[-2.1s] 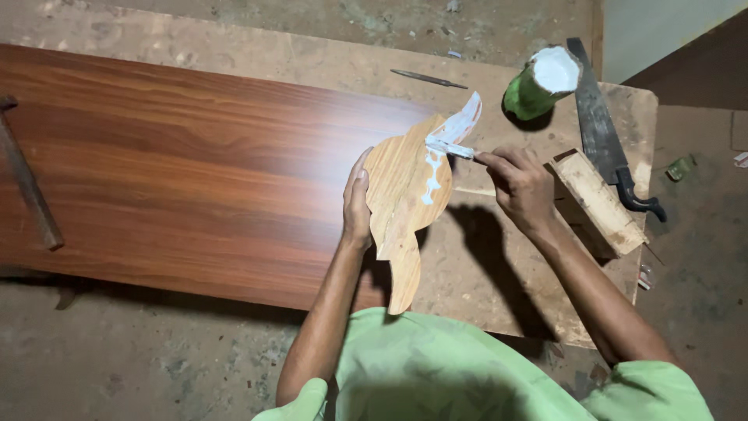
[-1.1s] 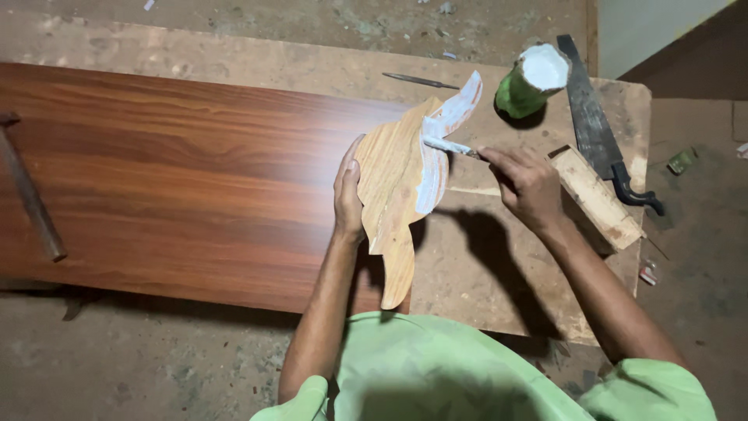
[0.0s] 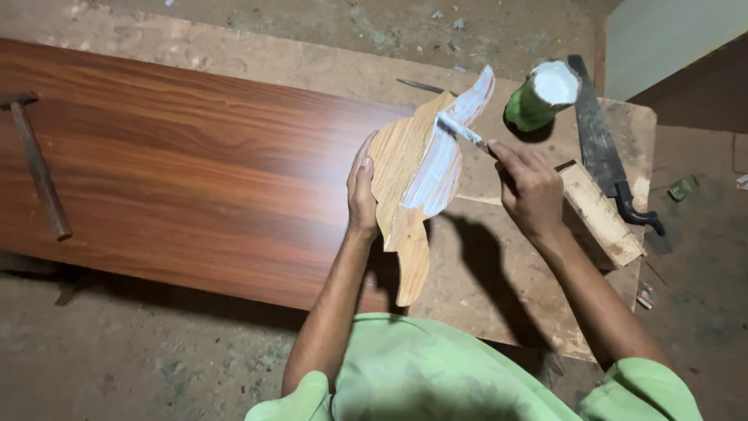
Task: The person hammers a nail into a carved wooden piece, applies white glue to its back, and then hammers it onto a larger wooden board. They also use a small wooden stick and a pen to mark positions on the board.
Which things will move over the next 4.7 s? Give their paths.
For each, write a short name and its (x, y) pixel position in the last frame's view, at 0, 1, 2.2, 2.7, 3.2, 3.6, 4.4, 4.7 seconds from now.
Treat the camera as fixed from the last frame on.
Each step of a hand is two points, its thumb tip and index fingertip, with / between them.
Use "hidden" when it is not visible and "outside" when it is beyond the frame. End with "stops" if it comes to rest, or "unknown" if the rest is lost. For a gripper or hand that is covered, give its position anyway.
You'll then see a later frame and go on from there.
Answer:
carved wooden ornament: (418, 173) (420, 164) (393, 188) (418, 147) (411, 159) (414, 155) stops
flat glue spreader: (470, 136) (469, 203) (531, 114) (455, 200) (432, 187) (429, 208) (432, 195) (444, 231)
left hand: (368, 159)/(378, 134) (373, 152)/(381, 129) (346, 179)/(357, 153) (374, 130)/(383, 111) (369, 141)/(380, 122) (370, 134)/(382, 117) (366, 133)/(379, 114) (363, 131)/(376, 114)
right hand: (503, 169)/(495, 145) (500, 224)/(490, 212) (546, 125)/(542, 119) (484, 218)/(476, 202) (464, 203)/(454, 190) (469, 221)/(451, 205) (467, 220)/(459, 202) (472, 242)/(461, 231)

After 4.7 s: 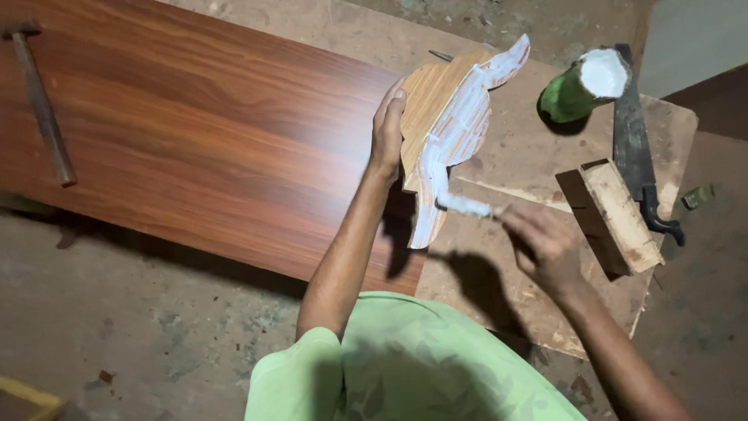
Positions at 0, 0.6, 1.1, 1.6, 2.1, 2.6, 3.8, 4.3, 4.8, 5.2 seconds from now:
carved wooden ornament: (445, 123) (430, 108) (424, 108) (384, 123) (347, 157) (365, 158) (390, 181) (400, 179) stops
flat glue spreader: (477, 208) (449, 256) (458, 244) (500, 185) (466, 172) (445, 168) (565, 128) (475, 156) (447, 162) (450, 161)
left hand: (400, 95)/(413, 77) (385, 89)/(393, 72) (380, 97)/(384, 78) (370, 151)/(350, 134) (353, 184)/(339, 174) (291, 186)/(262, 169) (318, 212)/(305, 190) (328, 215)/(305, 200) (332, 220)/(310, 206) (332, 219)/(310, 207)
right hand: (506, 222)/(496, 209) (485, 273)/(478, 257) (493, 253)/(482, 244) (519, 214)/(519, 195) (467, 200)/(467, 183) (429, 190)/(433, 186) (564, 164)/(563, 150) (495, 174)/(490, 159) (461, 184)/(460, 166) (466, 180)/(459, 169)

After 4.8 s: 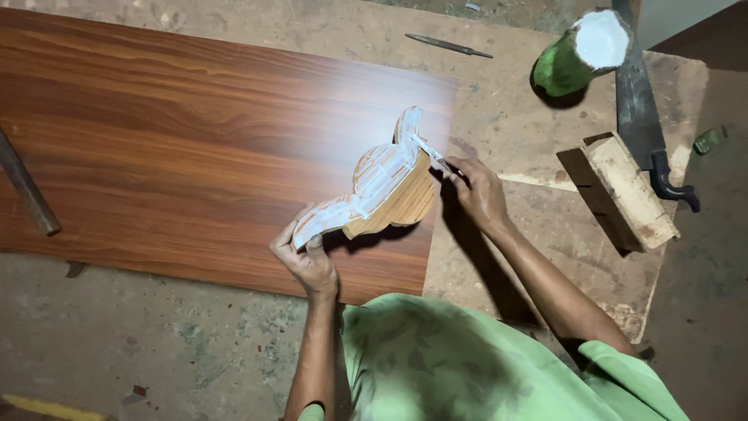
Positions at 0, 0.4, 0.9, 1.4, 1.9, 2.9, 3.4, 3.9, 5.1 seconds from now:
carved wooden ornament: (387, 187) (388, 188) (388, 186) (379, 191) (379, 188) (370, 184) stops
flat glue spreader: (436, 157) (439, 155) (447, 136) (628, 51) (602, 63) (456, 172) (424, 178) (434, 158) (366, 234)
left hand: (317, 239)/(295, 224) (317, 238)/(296, 224) (315, 234)/(295, 219) (296, 235)/(280, 224) (298, 234)/(278, 224) (299, 228)/(279, 215) (305, 230)/(287, 216) (305, 230)/(289, 214) (312, 233)/(292, 217)
right hand: (452, 178)/(450, 160) (457, 174)/(449, 163) (465, 163)/(459, 147) (649, 93)/(645, 63) (634, 63)/(645, 75) (487, 190)/(477, 179) (446, 199)/(439, 184) (457, 181)/(450, 165) (401, 262)/(390, 241)

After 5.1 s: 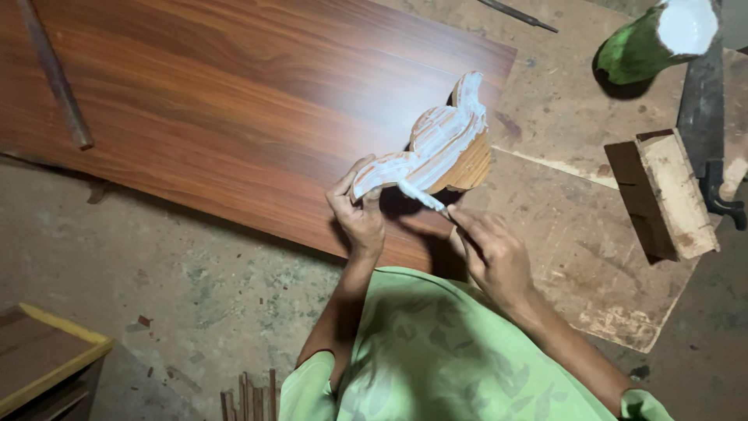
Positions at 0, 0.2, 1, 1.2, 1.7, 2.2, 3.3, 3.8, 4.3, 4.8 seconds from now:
carved wooden ornament: (442, 151) (441, 152) (446, 153) (446, 152) (430, 179) (440, 168) (440, 156) stops
flat glue spreader: (431, 202) (453, 182) (478, 185) (476, 196) (706, 80) (712, 75) (496, 169) (506, 154) (496, 187) (492, 196)
left hand: (375, 193)/(353, 174) (375, 192)/(354, 174) (374, 192)/(351, 174) (371, 188)/(348, 171) (349, 200)/(332, 189) (354, 195)/(330, 182) (359, 192)/(336, 173) (354, 192)/(330, 173) (349, 184)/(329, 167) (348, 180)/(329, 164)
right hand: (463, 236)/(457, 213) (476, 212)/(472, 192) (501, 219)/(497, 201) (501, 224)/(495, 206) (717, 108)/(713, 92) (736, 92)/(722, 82) (512, 198)/(509, 179) (518, 186)/(516, 163) (518, 210)/(512, 196) (518, 213)/(510, 196)

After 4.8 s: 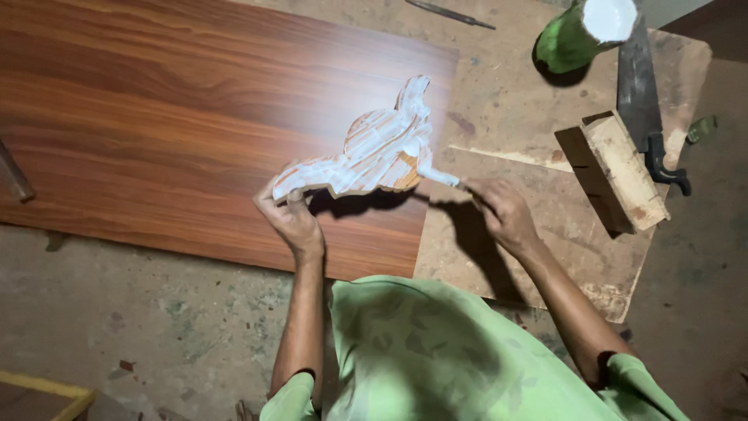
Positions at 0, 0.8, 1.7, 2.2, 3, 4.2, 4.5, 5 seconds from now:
carved wooden ornament: (380, 150) (384, 145) (382, 140) (367, 160) (359, 155) (372, 101) (246, 103) outside
flat glue spreader: (450, 180) (433, 169) (441, 176) (570, 87) (591, 1) outside hidden hidden
left hand: (295, 191)/(279, 179) (298, 179)/(280, 169) (292, 176)/(275, 162) (278, 184)/(264, 178) (272, 198)/(254, 191) (269, 170)/(262, 166) (170, 199)/(171, 194) (25, 230)/(29, 214)
right hand: (478, 193)/(467, 177) (463, 191)/(450, 174) (472, 198)/(456, 179) (577, 121)/(581, 98) (614, 30)/(601, 6) (404, 97)/(392, 99) (229, 177)/(227, 158) outside

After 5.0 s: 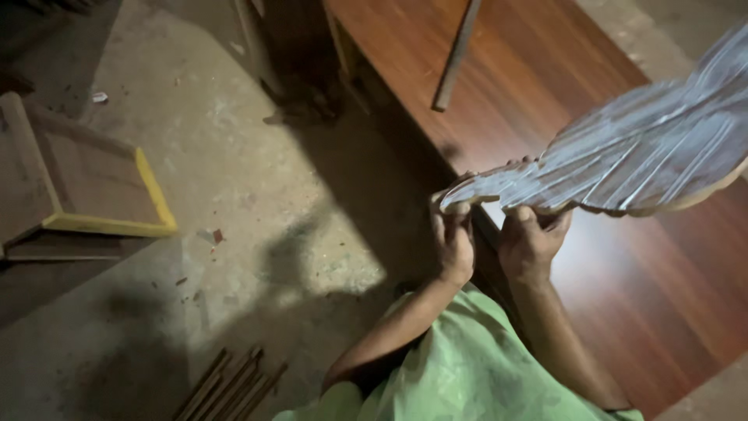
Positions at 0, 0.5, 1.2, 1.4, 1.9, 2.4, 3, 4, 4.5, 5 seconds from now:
carved wooden ornament: (637, 150) outside outside outside outside outside outside outside outside hidden
left hand: (458, 206)/(454, 187) (413, 91)/(414, 80) outside outside outside outside outside outside outside outside
right hand: (520, 211)/(551, 172) (447, 41)/(506, 17) outside outside outside outside outside (496, 14)/outside outside/(524, 7) unknown

